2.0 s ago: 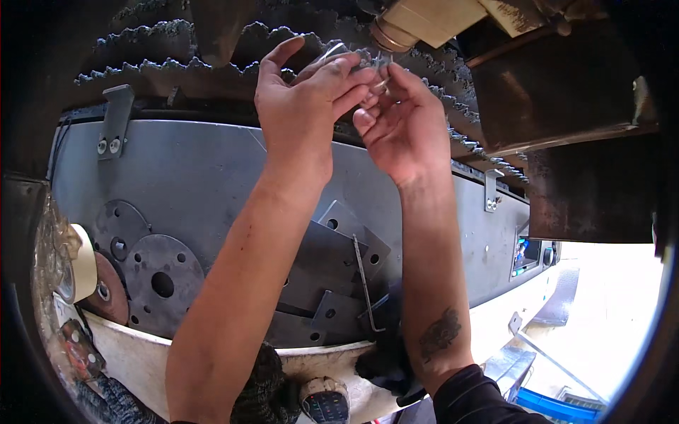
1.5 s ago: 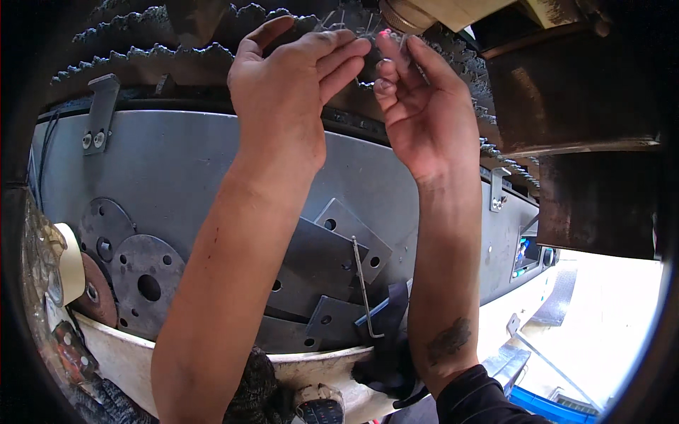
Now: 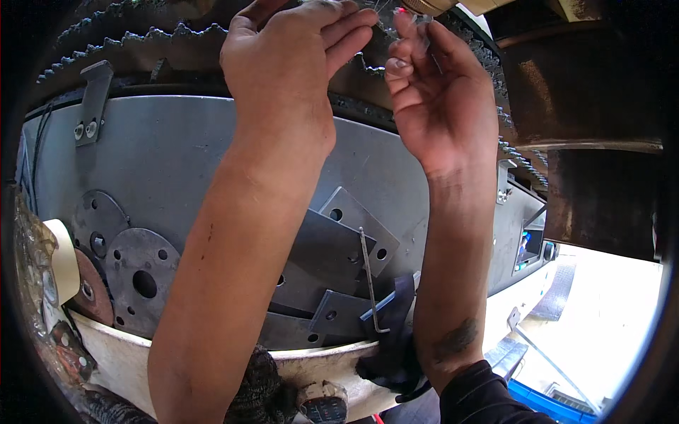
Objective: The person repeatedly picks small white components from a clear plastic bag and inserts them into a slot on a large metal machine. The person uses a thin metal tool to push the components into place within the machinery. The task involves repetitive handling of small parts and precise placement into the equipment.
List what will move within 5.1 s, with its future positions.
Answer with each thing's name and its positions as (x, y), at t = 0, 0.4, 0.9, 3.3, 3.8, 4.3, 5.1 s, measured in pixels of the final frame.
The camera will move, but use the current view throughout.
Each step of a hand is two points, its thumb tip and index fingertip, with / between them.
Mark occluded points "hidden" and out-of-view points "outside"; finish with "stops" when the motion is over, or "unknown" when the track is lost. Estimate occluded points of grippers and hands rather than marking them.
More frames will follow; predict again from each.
taped keypad remote control: (323, 404) (323, 404) (323, 404) (339, 396) (340, 402) (334, 398) (322, 403)
right hand: (441, 33)/(424, 24) (440, 33)/(422, 24) (442, 33)/(421, 21) (341, 421)/(349, 399) (336, 420)/(354, 397) outside/(329, 403) (415, 387)/(425, 336)

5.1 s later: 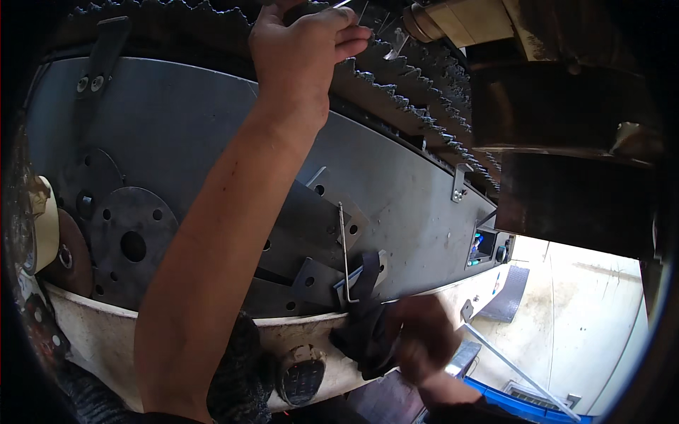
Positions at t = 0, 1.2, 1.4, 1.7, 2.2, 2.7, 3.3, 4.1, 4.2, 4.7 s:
clear tape strip: (373, 23) (362, 28) (362, 32) (359, 43) (381, 72) (390, 87) (418, 98) (438, 108) stops
left hand: (330, 12)/outside (329, 6)/outside (329, 5)/outside (329, 22)/(300, 7) (351, 57)/(329, 33) (345, 70)/(340, 37) (359, 79)/(370, 40) (384, 72)/(382, 38) (382, 73)/(381, 39) (373, 72)/(380, 40)
right hand: (386, 341)/(389, 295) (408, 51)/(399, 54) (410, 49)/(400, 49) (409, 62)/(396, 61) (428, 101)/(424, 95) (442, 115)/(440, 100) (477, 139)/(468, 107) (476, 147)/(482, 141) (477, 149)/(484, 142) (487, 150)/(486, 139)

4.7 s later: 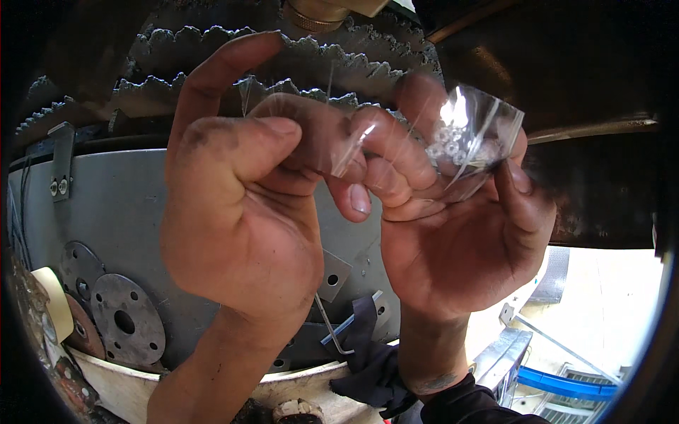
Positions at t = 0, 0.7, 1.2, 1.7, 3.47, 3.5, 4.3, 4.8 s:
clear tape strip: (384, 125) (375, 125) (372, 126) (368, 125) (348, 99) (347, 111) (256, 84) (261, 83)
long silver hex key: (323, 311) (323, 311) (323, 311) (323, 311) (323, 311) (323, 311) (377, 331) hidden
left hand: (233, 119)/(283, 50) (225, 133)/(276, 54) (235, 116)/(280, 45) (241, 119)/(282, 46) (340, 116)/(329, 109) (331, 111)/(320, 104) (268, 96)/(270, 94) (265, 97)/(264, 95)
right hand: (488, 168)/(481, 154) (489, 166)/(467, 141) (493, 168)/(465, 128) (494, 165)/(458, 123) (513, 142)/(463, 97) (535, 144)/(483, 93) (392, 312)/(381, 307) unknown

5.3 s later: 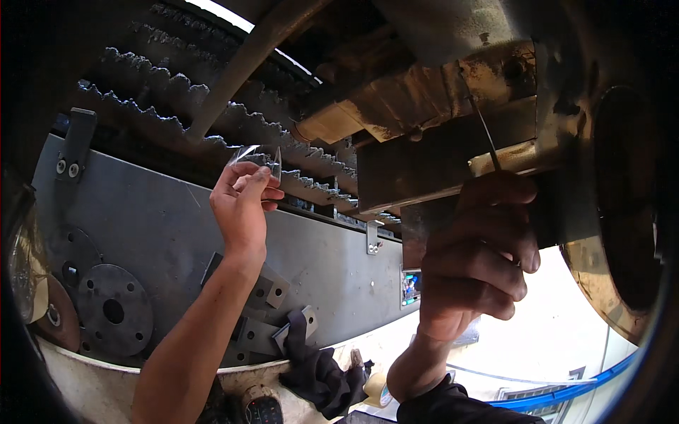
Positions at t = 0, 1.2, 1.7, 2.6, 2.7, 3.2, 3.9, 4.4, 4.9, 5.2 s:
long silver hex key: (489, 143) (486, 135) (485, 133) (484, 134) (485, 136) (471, 134) (494, 134) (481, 136) (482, 134) (489, 137)
right hand: (503, 204)/(520, 170) (511, 219)/(517, 216) (510, 211)/(515, 217) (514, 220)/(519, 209) (513, 230)/(523, 215) (496, 233)/(466, 209) (521, 214)/(490, 153) (504, 205)/(503, 199) (504, 210)/(502, 206) (510, 204)/(504, 204)

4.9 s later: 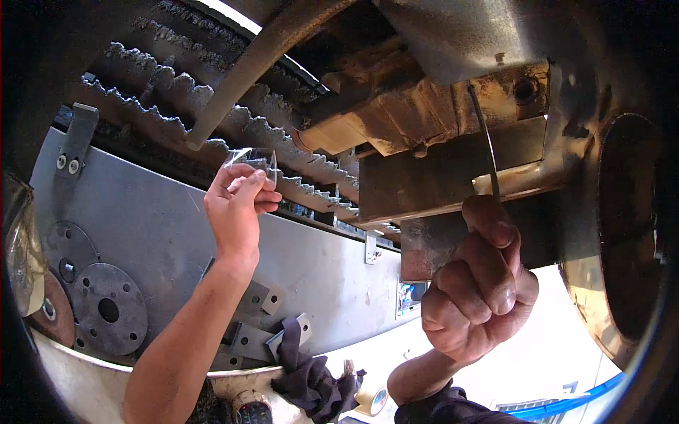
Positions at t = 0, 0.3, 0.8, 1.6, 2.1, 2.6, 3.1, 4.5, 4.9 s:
clear tape strip: (254, 160) (262, 161) (255, 157) (272, 143) (276, 142) (291, 142) (292, 143) (296, 152) (296, 154)
long silver hex key: (492, 159) (499, 162) (315, 325) (270, 303) stops
left hand: (259, 173)/(256, 170) (263, 173)/(260, 170) (266, 168)/(267, 162) (269, 155)/(274, 148) (246, 142)/(263, 140) (249, 129)/(262, 125) (259, 130)/(271, 129) (255, 117)/(267, 131) (255, 121)/(267, 129)
right hand: (508, 235)/(507, 232) (515, 229)/(508, 230) (319, 333)/(312, 328) (299, 151)/(289, 152) (305, 151)/(293, 150) (317, 144)/(296, 141) (319, 147)/(301, 140) (329, 148)/(306, 146) (336, 146)/(309, 149)

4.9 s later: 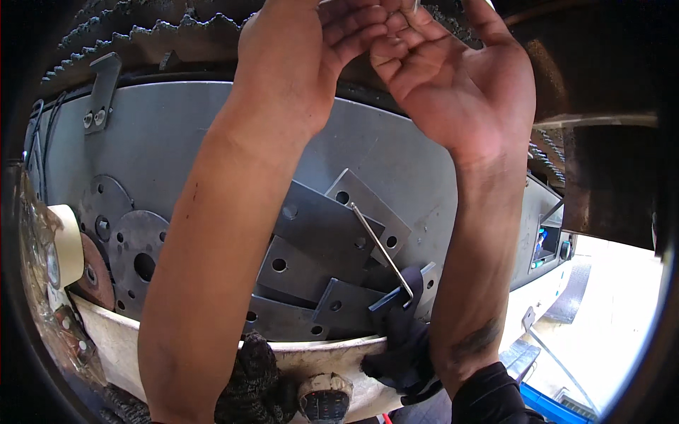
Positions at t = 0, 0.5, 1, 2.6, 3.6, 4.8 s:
clear tape strip: (405, 6) hidden hidden hidden outside (387, 10)
left hand: outside outside/(369, 1) (182, 286)/(213, 289) unknown
right hand: outside (527, 116)/(480, 129) outside/(354, 404) (339, 422)/(326, 395) (418, 338)/(442, 280) (433, 17)/(423, 22)

